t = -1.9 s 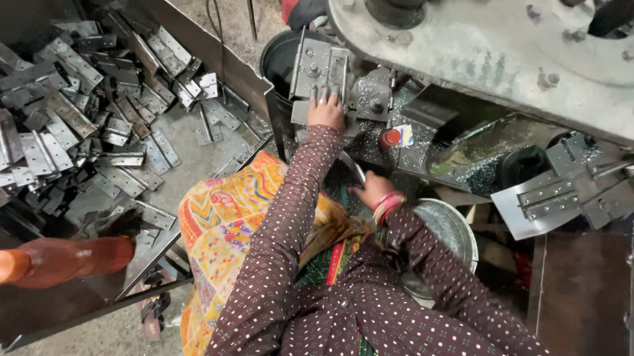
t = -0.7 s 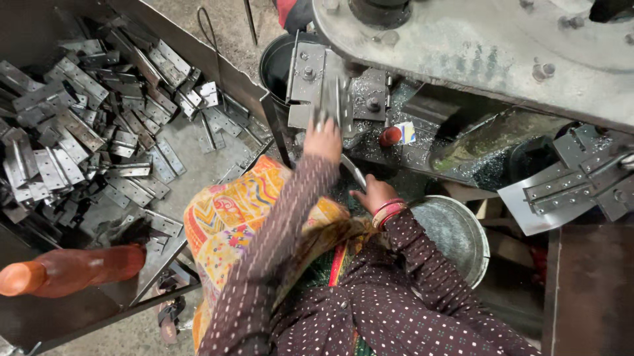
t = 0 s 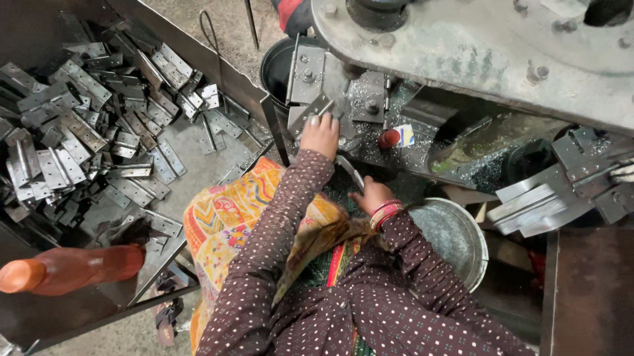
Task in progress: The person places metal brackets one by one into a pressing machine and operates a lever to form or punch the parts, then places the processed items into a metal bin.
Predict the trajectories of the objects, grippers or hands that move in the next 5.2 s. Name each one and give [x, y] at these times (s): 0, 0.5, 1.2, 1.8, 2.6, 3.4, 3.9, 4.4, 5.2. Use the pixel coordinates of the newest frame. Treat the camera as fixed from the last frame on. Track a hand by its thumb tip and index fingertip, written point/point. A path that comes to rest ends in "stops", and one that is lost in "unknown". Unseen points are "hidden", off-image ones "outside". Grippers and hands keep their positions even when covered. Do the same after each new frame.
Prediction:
steel hinge with punched holes: [312, 115] [336, 119] [334, 94] [332, 102] [336, 84] [335, 71] [340, 83] stops
bent metal lever handle: [354, 174] [356, 173] [353, 172] [353, 172] [351, 187] [355, 188] [364, 186] [366, 186] [369, 194]
left hand: [333, 129]/[332, 121] [334, 140]/[331, 122] [332, 120]/[328, 106] [331, 125]/[327, 113] [338, 120]/[333, 114] [334, 117]/[332, 117] [165, 153]/[161, 150] [140, 145]/[135, 144] [131, 179]/[118, 178]
right hand: [351, 196]/[368, 187] [351, 194]/[370, 184] [350, 194]/[366, 185] [350, 193]/[367, 183] [350, 207]/[363, 198] [353, 207]/[365, 200] [358, 205]/[376, 194] [360, 206]/[376, 200] [362, 211]/[380, 204]

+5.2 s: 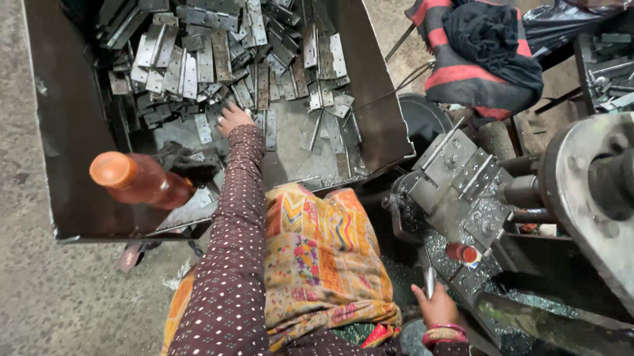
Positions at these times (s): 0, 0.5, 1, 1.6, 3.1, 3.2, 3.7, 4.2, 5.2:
steel hinge with punched holes: hidden [243, 91] [336, 147] [465, 219] [475, 192] [478, 189] [483, 176] [483, 179] [481, 168]
bent metal lever handle: [429, 277] [432, 271] [431, 265] [428, 262] [428, 261] [419, 266] [426, 255] [429, 255] [426, 259]
left hand: [240, 112]/[229, 103] [250, 107]/[228, 102] [317, 169]/[317, 161] [438, 239]/[433, 211] [454, 213]/[455, 198] [456, 211]/[458, 194] [460, 204]/[460, 194] [459, 208]/[459, 195] [462, 200]/[468, 189]
right hand: [414, 287]/[431, 292] [419, 283]/[434, 291] [419, 280]/[435, 284] [414, 276]/[432, 281] [414, 279]/[430, 281] [407, 280]/[421, 282] [411, 274]/[428, 275] stops

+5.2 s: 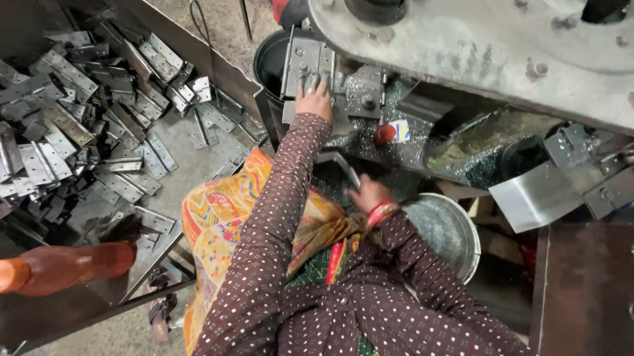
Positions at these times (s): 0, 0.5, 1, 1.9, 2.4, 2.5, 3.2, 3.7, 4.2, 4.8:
steel hinge with punched holes: [319, 69] [342, 132] [324, 106] [331, 102] [335, 91] [331, 88] [334, 75] [334, 75] [328, 67] [334, 72]
bent metal lever handle: [350, 172] [353, 172] [351, 169] [348, 175] [350, 182] [348, 177] [350, 168] [349, 169] [348, 180] [360, 189]
left hand: [325, 106]/[327, 93] [333, 150]/[334, 142] [330, 125]/[327, 109] [327, 129]/[324, 114] [333, 125]/[328, 111] [329, 124]/[324, 109] [331, 118]/[329, 103] [331, 118]/[329, 107] [323, 107]/[322, 107] [136, 149]/[125, 144]
right hand: [347, 191]/[364, 185] [347, 192]/[367, 181] [347, 191]/[366, 178] [349, 198]/[363, 188] [347, 196]/[359, 190] [348, 199]/[363, 191] [347, 190]/[363, 182] [346, 193]/[363, 183] [347, 203]/[362, 194] [353, 205]/[370, 199]

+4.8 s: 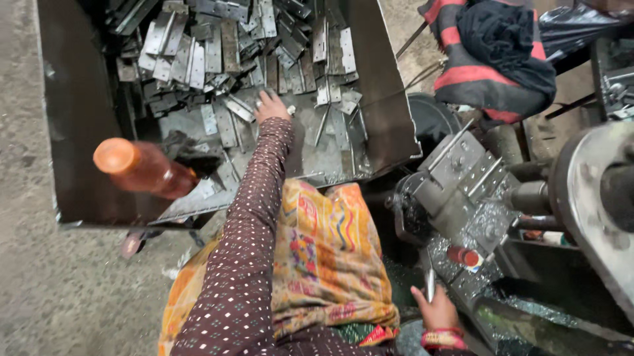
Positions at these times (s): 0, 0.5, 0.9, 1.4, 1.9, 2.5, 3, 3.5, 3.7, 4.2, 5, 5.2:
steel hinge with punched holes: hidden [266, 82] [380, 152] [471, 217] [471, 207] [470, 209] [478, 190] [476, 198] [475, 198] [482, 185] [476, 207] [463, 243]
bent metal lever handle: [429, 279] [432, 280] [434, 268] [436, 267] [436, 267] [431, 265] [433, 263] [420, 273] [429, 267] [425, 267] [442, 270] [442, 278]
left hand: [275, 103]/[269, 92] [270, 107]/[265, 106] [353, 170]/[357, 157] [456, 240]/[460, 227] [457, 230]/[457, 217] [458, 233]/[453, 217] [458, 216]/[459, 205] [457, 227]/[456, 214] [457, 225]/[457, 212] [459, 219]/[457, 208] [455, 235]/[451, 226] [454, 252]/[461, 238]
right hand: [414, 289]/[429, 294] [417, 291]/[432, 296] [419, 284]/[437, 289] [420, 282]/[439, 286] [422, 282]/[440, 285] [416, 281]/[435, 283] [414, 283]/[434, 283] [406, 288]/[420, 291] [411, 287]/[431, 287] [410, 288]/[428, 288] [426, 286]/[444, 290] [427, 288]/[445, 292]

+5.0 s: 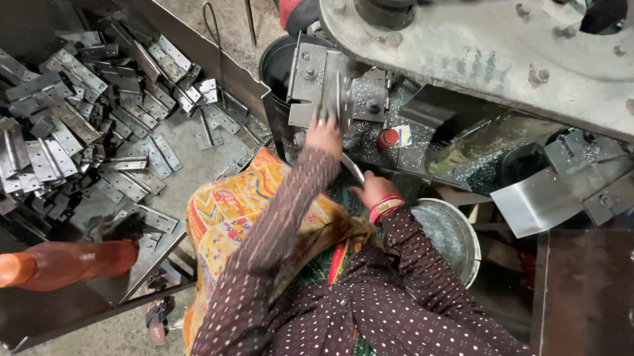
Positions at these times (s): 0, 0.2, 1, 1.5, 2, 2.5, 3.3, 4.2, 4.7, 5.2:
steel hinge with punched holes: [340, 101] [341, 137] [321, 114] [336, 110] [335, 89] [337, 79] [343, 59] [336, 73] stops
tarnished steel hinge: hidden hidden hidden hidden hidden hidden hidden hidden [109, 178] [188, 177]
bent metal lever handle: [355, 169] [359, 174] [354, 170] [350, 187] [348, 180] [352, 178] [358, 179] [357, 183] [352, 174] [349, 171]
left hand: [338, 135]/[334, 131] [334, 148]/[333, 134] [323, 141]/[313, 119] [332, 131]/[329, 114] [335, 123]/[334, 111] [338, 115]/[337, 106] [338, 94]/[337, 97] [87, 169]/[68, 159] [108, 181]/[105, 176] [184, 200]/[182, 190]
right hand: [351, 190]/[368, 182] [352, 191]/[369, 183] [350, 194]/[369, 185] [348, 204]/[362, 196] [350, 205]/[363, 198] [350, 198]/[364, 192] [355, 200]/[369, 195] [351, 203]/[368, 198] [350, 193]/[364, 182] [347, 192]/[364, 185]

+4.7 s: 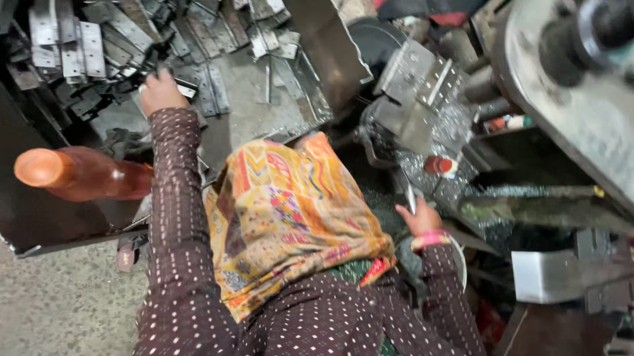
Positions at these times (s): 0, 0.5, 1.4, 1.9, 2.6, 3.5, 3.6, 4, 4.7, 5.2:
tarnished steel hinge: [170, 85] [283, 132] [441, 137] [438, 132] [451, 123] [457, 122] [456, 123] [455, 107] [458, 97] [444, 100]
bent metal lever handle: [407, 191] [406, 187] [417, 192] [406, 197] [408, 201] [410, 204] [408, 203] [421, 186] [418, 181] [410, 184]
left hand: [169, 88]/[166, 80] [270, 154]/[271, 142] [423, 162]/[425, 144] [422, 155]/[424, 141] [428, 153]/[432, 137] [431, 153]/[435, 139] [431, 153]/[434, 139] [432, 135]/[434, 120] [439, 128]/[439, 108] [428, 123]/[435, 111]
right hand: [398, 208]/[413, 202] [396, 206]/[413, 206] [404, 211]/[423, 209] [395, 215]/[412, 216] [397, 218]/[416, 218] [401, 216]/[419, 214] [397, 215]/[411, 220] [408, 205]/[427, 205] [407, 202]/[424, 201] [397, 207]/[416, 202]

